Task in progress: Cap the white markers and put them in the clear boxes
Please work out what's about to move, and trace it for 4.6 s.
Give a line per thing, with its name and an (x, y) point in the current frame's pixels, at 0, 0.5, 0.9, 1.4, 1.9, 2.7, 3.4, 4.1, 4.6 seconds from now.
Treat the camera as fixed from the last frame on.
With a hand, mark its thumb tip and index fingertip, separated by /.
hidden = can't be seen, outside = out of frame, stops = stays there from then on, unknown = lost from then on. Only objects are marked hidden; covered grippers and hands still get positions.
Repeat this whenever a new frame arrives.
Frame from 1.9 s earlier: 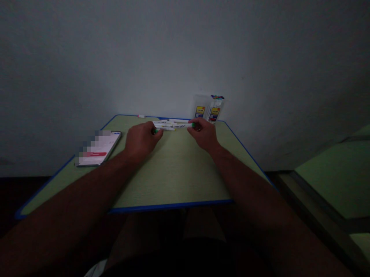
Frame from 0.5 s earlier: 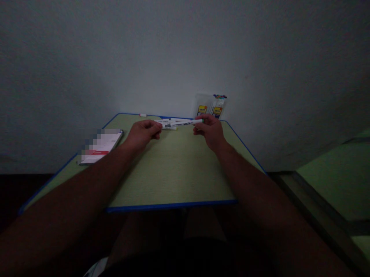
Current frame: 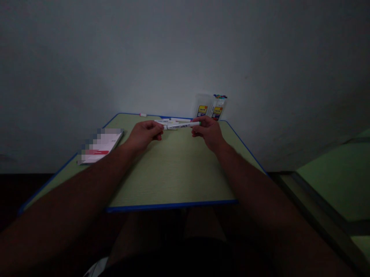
left hand: (165, 127)/(161, 130) (164, 130)/(165, 131) (165, 131)/(165, 130) (165, 132)/(166, 130) (163, 132)/(163, 129) (162, 133)/(163, 132) (162, 134)/(164, 133) (163, 133)/(164, 132) (165, 132)/(166, 130)

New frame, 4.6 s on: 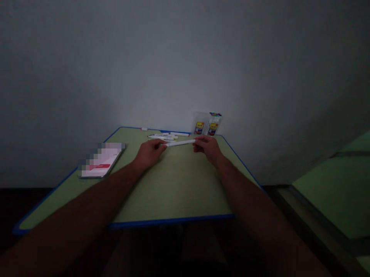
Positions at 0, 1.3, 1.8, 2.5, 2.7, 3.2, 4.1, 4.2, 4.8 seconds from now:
white marker with green end: (183, 142) (231, 106) (233, 103) (223, 113) (221, 117) hidden hidden hidden hidden
white cap with green end: (169, 145) (218, 116) (223, 113) hidden hidden hidden hidden hidden hidden
left hand: (166, 146)/(166, 144) (171, 157)/(172, 153) (171, 157)/(172, 153) (171, 158)/(171, 152) (171, 158)/(171, 152) (171, 158)/(171, 153) (168, 156)/(167, 156) stops
right hand: (192, 140)/(195, 140) (241, 98)/(245, 96) (243, 92)/(245, 88) (226, 107)/(226, 106) (222, 114)/(223, 112) (225, 114)/(225, 114) (174, 140)/(171, 138) (171, 142)/(168, 139) (175, 145)/(174, 144)

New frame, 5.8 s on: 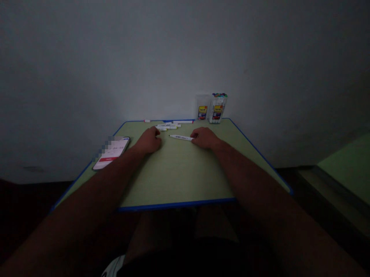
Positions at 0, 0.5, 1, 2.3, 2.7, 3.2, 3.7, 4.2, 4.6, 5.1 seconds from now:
white marker with yellow end: (183, 138) (184, 138) (183, 137) (188, 133) stops
white cap with yellow end: (164, 129) (164, 129) (162, 133) (165, 138) stops
left hand: (160, 139)/(160, 135) (162, 133)/(164, 126) (162, 134)/(163, 131) (168, 139)/(168, 137) (168, 138)/(170, 137) (169, 137)/(169, 136) (167, 138)/(169, 138) (171, 139)/(168, 135) stops
right hand: (193, 140)/(191, 138) (195, 139)/(193, 138) (194, 140)/(193, 137) (191, 138)/(192, 138) (189, 138)/(191, 139) (190, 138)/(187, 130) (188, 137)/(186, 134) (187, 136)/(187, 134) (187, 136)/(188, 133) (187, 137)/(189, 132)

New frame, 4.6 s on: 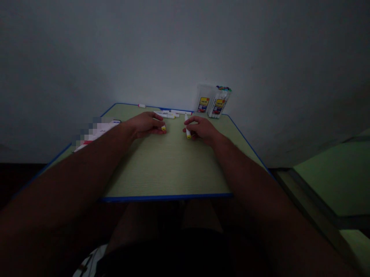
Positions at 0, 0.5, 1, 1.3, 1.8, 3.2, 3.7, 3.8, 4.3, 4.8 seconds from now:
white marker with yellow end: (187, 127) (187, 126) (187, 126) (186, 124) (183, 126) (180, 127) (179, 128) (179, 128) (184, 125) (180, 124)
left hand: (166, 126)/(163, 119) (166, 126)/(164, 122) (167, 125)/(164, 123) (166, 124)/(164, 123) (162, 124)/(161, 122) (168, 128)/(166, 125) (169, 129)/(167, 126) (168, 129)/(167, 126) stops

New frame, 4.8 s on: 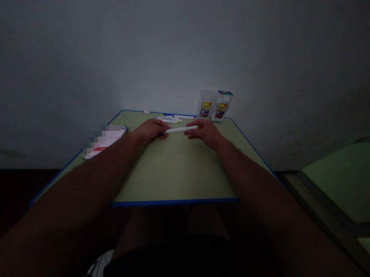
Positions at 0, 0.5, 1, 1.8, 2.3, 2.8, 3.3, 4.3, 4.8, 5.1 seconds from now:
white cap with yellow end: (166, 132) (198, 128) (198, 128) (199, 126) (199, 125) (197, 123) (196, 123) (196, 126) stops
left hand: (169, 132)/(168, 129) (172, 125)/(171, 128) (174, 126)/(173, 129) (171, 129)/(170, 125) (170, 130)/(170, 125) (170, 128)/(170, 125) (169, 132)/(170, 125) (170, 125)/(170, 122) stops
right hand: (185, 132)/(187, 127) (192, 131)/(192, 127) (194, 132)/(192, 128) (196, 127)/(195, 124) (195, 127)/(194, 124) (194, 124)/(197, 122) (198, 123)/(197, 122) (197, 127)/(197, 126) stops

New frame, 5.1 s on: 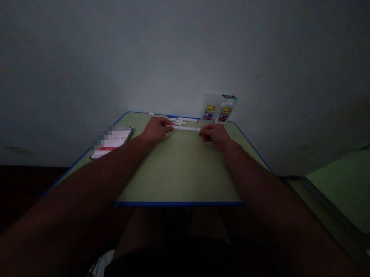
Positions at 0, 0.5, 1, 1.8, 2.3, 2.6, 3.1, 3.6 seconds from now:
white marker with yellow end: (183, 128) (183, 129) (183, 129) (181, 127) (179, 127) (182, 125) (186, 127) (198, 114)
white cap with yellow end: (198, 130) (198, 130) (198, 130) (199, 126) (197, 127) (200, 127) (201, 128) (215, 113)
left hand: (174, 129)/(173, 127) (174, 129)/(173, 128) (174, 129)/(174, 128) (174, 130)/(174, 128) (171, 130)/(172, 127) (175, 128)/(175, 122) (180, 129)/(181, 123) (169, 135)/(177, 125)
right hand: (200, 131)/(201, 131) (200, 131)/(201, 131) (199, 131)/(201, 132) (198, 129)/(200, 126) (196, 130)/(196, 125) (201, 128)/(201, 127) (204, 129)/(203, 127) (220, 110)/(221, 111)

